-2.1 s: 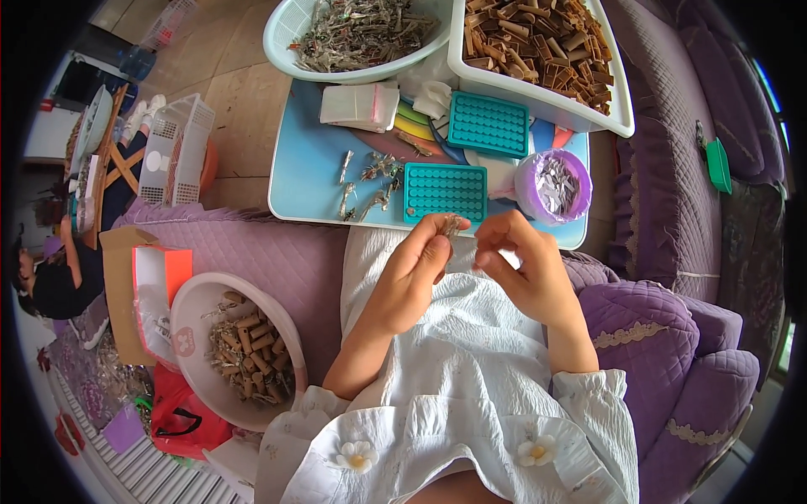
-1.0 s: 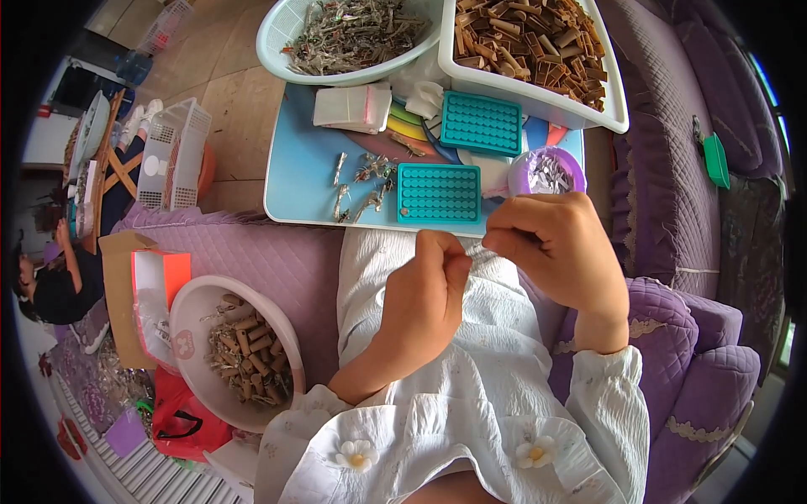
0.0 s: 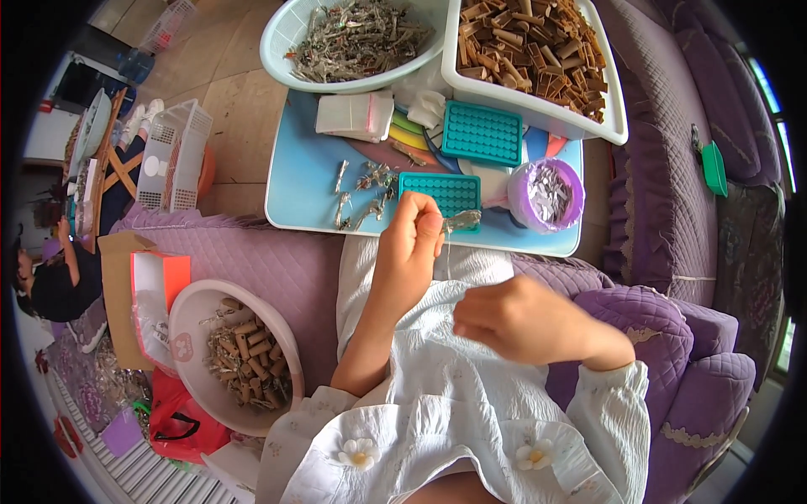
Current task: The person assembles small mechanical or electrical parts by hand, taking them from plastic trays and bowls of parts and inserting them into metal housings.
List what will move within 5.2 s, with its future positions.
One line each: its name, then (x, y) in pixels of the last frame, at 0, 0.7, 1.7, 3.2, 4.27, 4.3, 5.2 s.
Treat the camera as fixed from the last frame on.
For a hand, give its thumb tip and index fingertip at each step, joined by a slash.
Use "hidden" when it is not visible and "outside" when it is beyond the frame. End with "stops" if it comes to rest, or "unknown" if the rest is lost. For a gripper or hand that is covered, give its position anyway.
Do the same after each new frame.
silver wire light bundle: (462, 220) (468, 235) (476, 323) (481, 357) (450, 240) (451, 205) (469, 268)
left hand: (437, 215)/(435, 223) (455, 239)/(450, 233) (447, 309)/(440, 308) (460, 318)/(454, 317) (443, 231)/(437, 234) (437, 222)/(433, 225) (454, 277)/(444, 275)
right hand: (464, 331)/(474, 323) (508, 281)/(532, 301) (512, 225)/(520, 257) (497, 261)/(489, 269) (469, 245)/(457, 238) (471, 248)/(458, 239) (471, 234)/(465, 174)

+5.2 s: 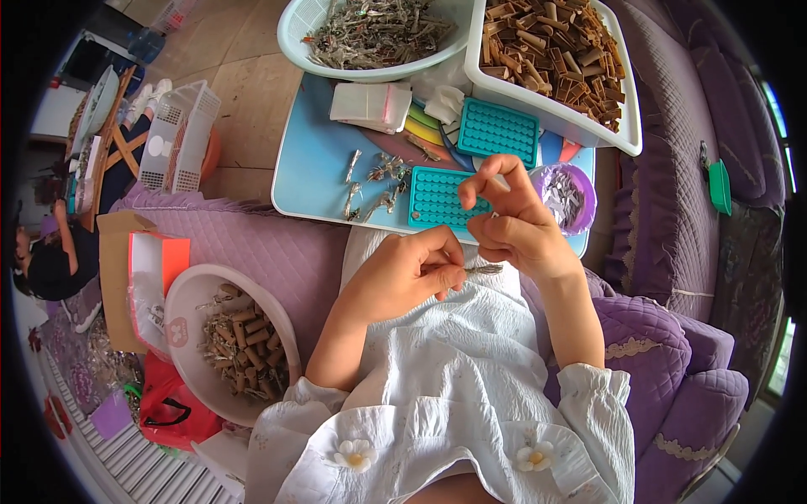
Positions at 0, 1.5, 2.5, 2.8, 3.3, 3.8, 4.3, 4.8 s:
silver wire light bundle: (482, 270) (496, 246) (479, 259) (513, 255) (545, 263) (570, 212) (516, 241) (512, 266)
brown half-cylinder housing: hidden hidden hidden hidden hidden (543, 163) (498, 211) (487, 221)
left hand: (465, 277)/(455, 275) (478, 259)/(482, 221) (482, 267)/(477, 245) (506, 195)/(491, 164) (558, 60)/(540, 46) (554, 169)/(556, 146) (498, 224)/(502, 192) (480, 231)/(481, 195)
right hand: (486, 235)/(485, 174) (533, 279)/(519, 254) (487, 258)/(489, 237) (517, 248)/(522, 229) (552, 251)/(560, 229) (568, 216)/(577, 215) (512, 222)/(517, 218) (504, 237)/(508, 233)

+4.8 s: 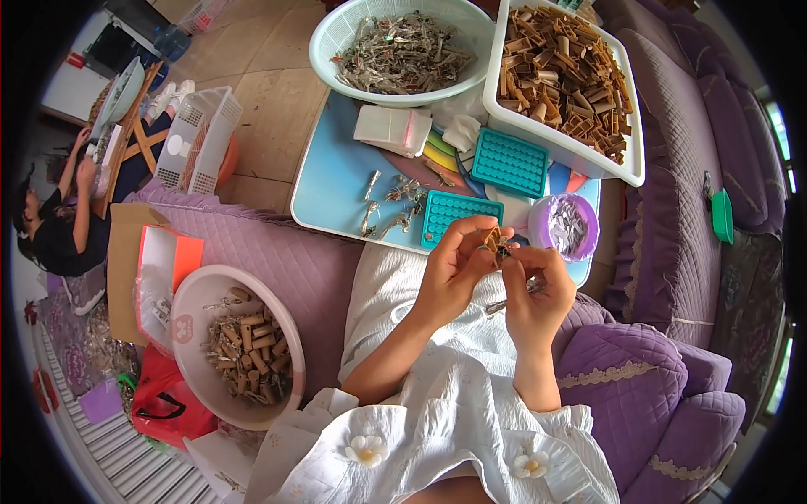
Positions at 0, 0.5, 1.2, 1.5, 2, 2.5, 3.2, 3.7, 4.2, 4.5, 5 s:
silver wire light bundle: (517, 285) (498, 248) (510, 267) (510, 267) (510, 268) (483, 264) (452, 302) (410, 294) (401, 301) hidden hidden
brown half-cylinder housing: (496, 242) (481, 235) (473, 239) (479, 245) (473, 253) (451, 239) (456, 257) (400, 263) (398, 268) (409, 270) (398, 274)
left hand: (489, 251)/(491, 218) (480, 249)/(482, 214) (463, 240)/(469, 209) (482, 253)/(485, 219) (478, 259)/(485, 224) (444, 237)/(447, 210) (462, 267)/(460, 237) (400, 264)/(393, 242) (396, 269)/(392, 243) (412, 275)/(408, 247) (395, 269)/(400, 251)
right hand: (510, 257)/(514, 254) (494, 262)/(492, 252) (491, 261)/(496, 247) (493, 257)/(495, 249) (492, 264)/(496, 251) (478, 265)/(487, 251) (460, 265)/(466, 247) (441, 257)/(445, 247) (430, 241)/(429, 228) (420, 270)/(420, 257) (458, 253)/(444, 200)

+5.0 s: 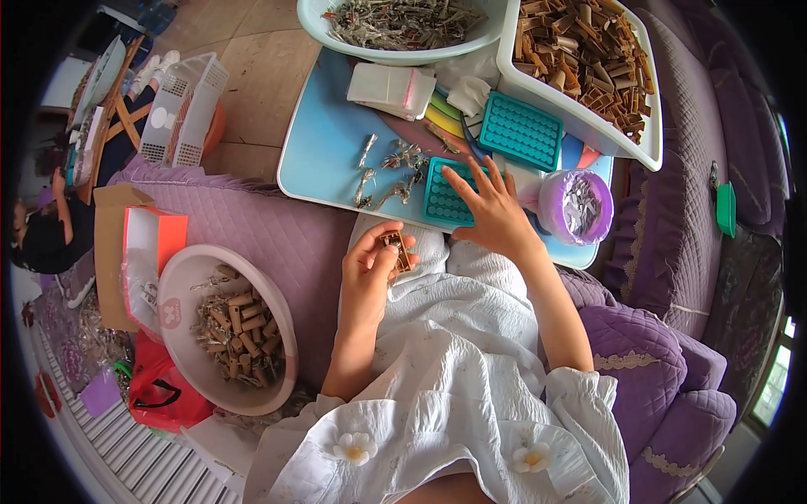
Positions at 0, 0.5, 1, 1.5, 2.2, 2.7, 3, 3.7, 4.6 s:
brown half-cylinder housing: (397, 251) (393, 248) (399, 250) (410, 252) (438, 258) (433, 261) (437, 260) (443, 266) (438, 246)
empty teal battery tray: (456, 194) (504, 140) (519, 127) stops
left hand: (393, 246)/(399, 225) (387, 244)/(394, 224) (394, 244)/(401, 227) (406, 248)/(415, 229) (440, 260)/(441, 233) (435, 254)/(446, 239) (436, 255)/(447, 241) (447, 265)/(452, 241) (438, 238)/(447, 225)
right hand: (462, 226)/(449, 169) (503, 183)/(496, 128) (515, 160)/(508, 117) (507, 182)/(502, 177) (450, 255)/(452, 245) (506, 199)/(503, 187) (506, 194)/(507, 190) (457, 262)/(460, 255) (580, 77)/(581, 69)

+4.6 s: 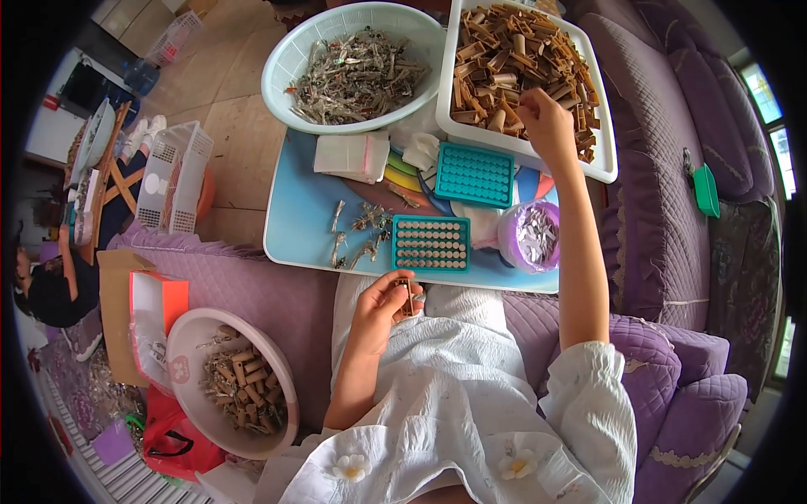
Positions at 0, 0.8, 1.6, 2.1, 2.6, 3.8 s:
brown half-cylinder housing: (406, 295) (395, 266) (417, 284) (419, 292) (427, 323) (420, 288)
brown half-cylinder cover: hidden hidden (448, 276) (430, 294) (428, 317) (424, 284)
left hand: (404, 289)/(412, 276) (382, 259)/(384, 239) (408, 290)/(400, 255) (430, 316)/(416, 273) (429, 337)/(443, 300) (399, 268)/(421, 265)
right hand: (518, 112)/(518, 104) (550, 160)/(553, 142) (449, 294)/(469, 255) (426, 310)/(440, 287) (409, 333)/(422, 307) (536, 234)/(537, 228)

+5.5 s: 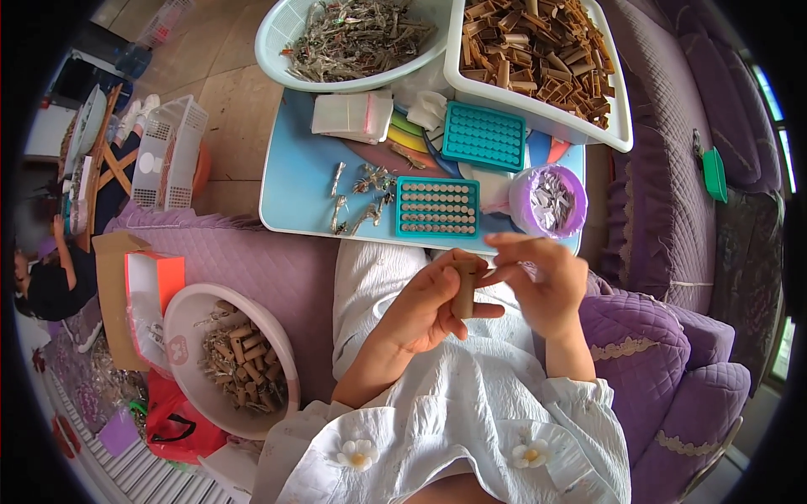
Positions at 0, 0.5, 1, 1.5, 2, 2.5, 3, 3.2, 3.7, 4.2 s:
brown half-cylinder housing: (459, 290) (462, 304) (469, 304) (472, 300) (466, 291) (459, 287) hidden hidden hidden hidden
brown half-cylinder cover: (467, 290) (470, 304) (477, 306) (480, 300) (473, 293) (465, 291) hidden hidden hidden hidden
silver wire light bundle: (337, 178) (337, 178) (337, 178) (337, 178) (337, 178) (337, 178) (337, 178) (337, 178) (337, 178) (319, 128)
left hand: (443, 263)/(481, 259) (446, 288)/(486, 272) (464, 286)/(487, 278) (468, 281)/(491, 273) (463, 271)/(481, 264) (457, 268)/(474, 264) (267, 313)/(259, 303) (236, 334)/(219, 325) (371, 187)/(368, 168) (322, 137)/(316, 130)
right hand: (503, 263)/(515, 250) (488, 290)/(502, 291) (480, 298)/(490, 296) (490, 284)/(497, 275) (479, 276)/(483, 272) (474, 270)/(474, 263) (570, 91)/(572, 83) (557, 76)/(576, 75) (557, 83)/(573, 75) (593, 80)/(601, 73)

